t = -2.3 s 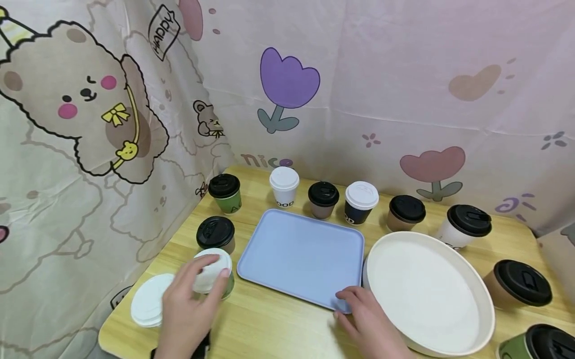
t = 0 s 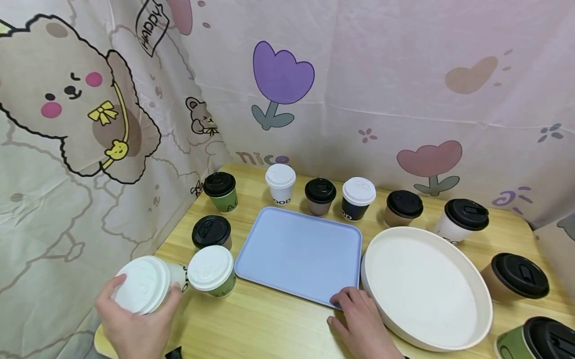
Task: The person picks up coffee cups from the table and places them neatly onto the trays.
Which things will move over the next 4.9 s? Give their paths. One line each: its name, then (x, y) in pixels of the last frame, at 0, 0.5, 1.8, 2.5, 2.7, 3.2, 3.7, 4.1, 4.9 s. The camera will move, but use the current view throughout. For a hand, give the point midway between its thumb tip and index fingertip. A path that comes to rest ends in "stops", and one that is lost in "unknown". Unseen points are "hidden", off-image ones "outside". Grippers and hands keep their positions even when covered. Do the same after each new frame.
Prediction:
white paper coffee cup with white lid: (149, 283) (134, 280) (247, 248) (292, 239) (297, 234) (300, 224) (284, 217) (278, 215) (271, 210)
left hand: (138, 283) (122, 277) (241, 251) (288, 242) (294, 236) (297, 225) (280, 217) (274, 214) (265, 209)
right hand: (325, 316) (325, 316) (326, 316) (326, 316) (325, 315) (325, 316) (326, 315) (330, 314) (337, 318)

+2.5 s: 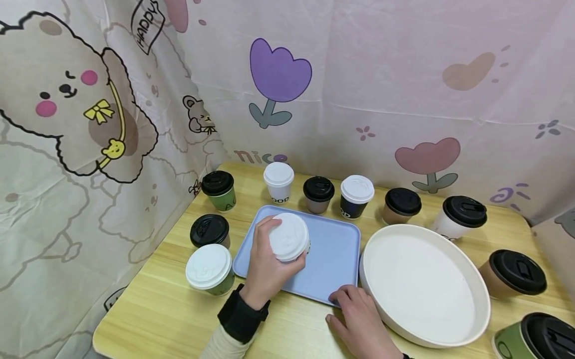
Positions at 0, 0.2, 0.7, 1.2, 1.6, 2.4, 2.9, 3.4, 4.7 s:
white paper coffee cup with white lid: (290, 237) (295, 232) (298, 222) (282, 216) (277, 213) (269, 208) (270, 206) (268, 206) (262, 207)
left hand: (286, 240) (293, 235) (295, 223) (278, 216) (272, 213) (263, 208) (265, 204) (262, 204) (256, 206)
right hand: (324, 314) (324, 313) (324, 314) (325, 313) (329, 311) (335, 316) stops

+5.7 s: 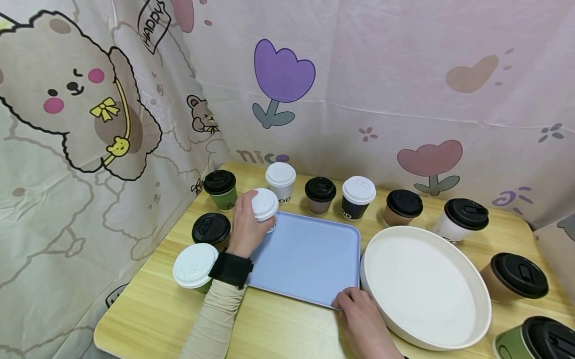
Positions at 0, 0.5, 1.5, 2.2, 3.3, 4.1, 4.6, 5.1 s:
left hand: (258, 207) (259, 208) (257, 207) (257, 207) (263, 214) (201, 238) (197, 248) (201, 254)

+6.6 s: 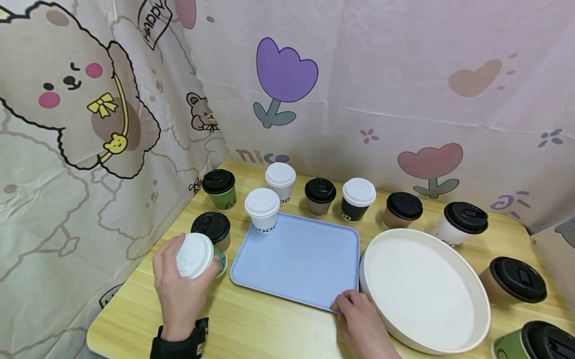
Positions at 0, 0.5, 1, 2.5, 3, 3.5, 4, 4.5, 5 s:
green paper coffee cup with white lid: (198, 256) (205, 251) (234, 240) (266, 216) (287, 222) (291, 215) (289, 221) (288, 225) (285, 237)
left hand: (190, 251) (201, 245) (231, 234) (267, 214) (292, 222) (293, 217) (286, 220) (284, 223) (280, 229)

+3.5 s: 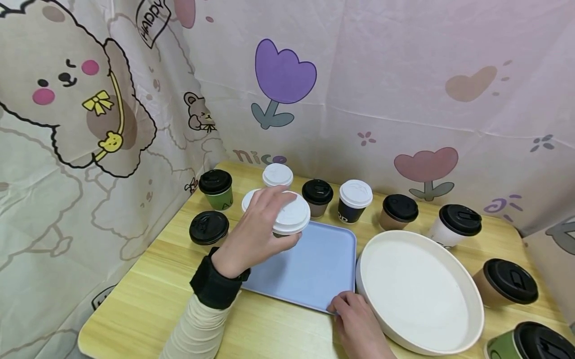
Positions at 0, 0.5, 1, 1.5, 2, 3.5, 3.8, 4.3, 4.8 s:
green paper coffee cup with white lid: (290, 216) (287, 222) (286, 226) (282, 238) (284, 234) (272, 249) (270, 251) stops
left hand: (292, 218) (284, 221) (282, 224) (278, 230) (277, 229) (274, 237) (271, 241) (271, 247) (278, 252)

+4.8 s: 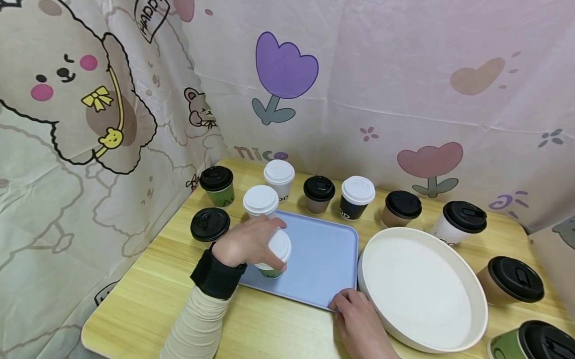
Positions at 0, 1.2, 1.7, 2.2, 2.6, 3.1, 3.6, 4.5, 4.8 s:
green paper coffee cup with white lid: (273, 251) (267, 254) (260, 256) (256, 256) (255, 257) (249, 258) (249, 257) stops
left hand: (279, 249) (276, 252) (266, 253) (260, 254) (263, 251) (256, 252) (259, 248) (258, 234) (242, 220)

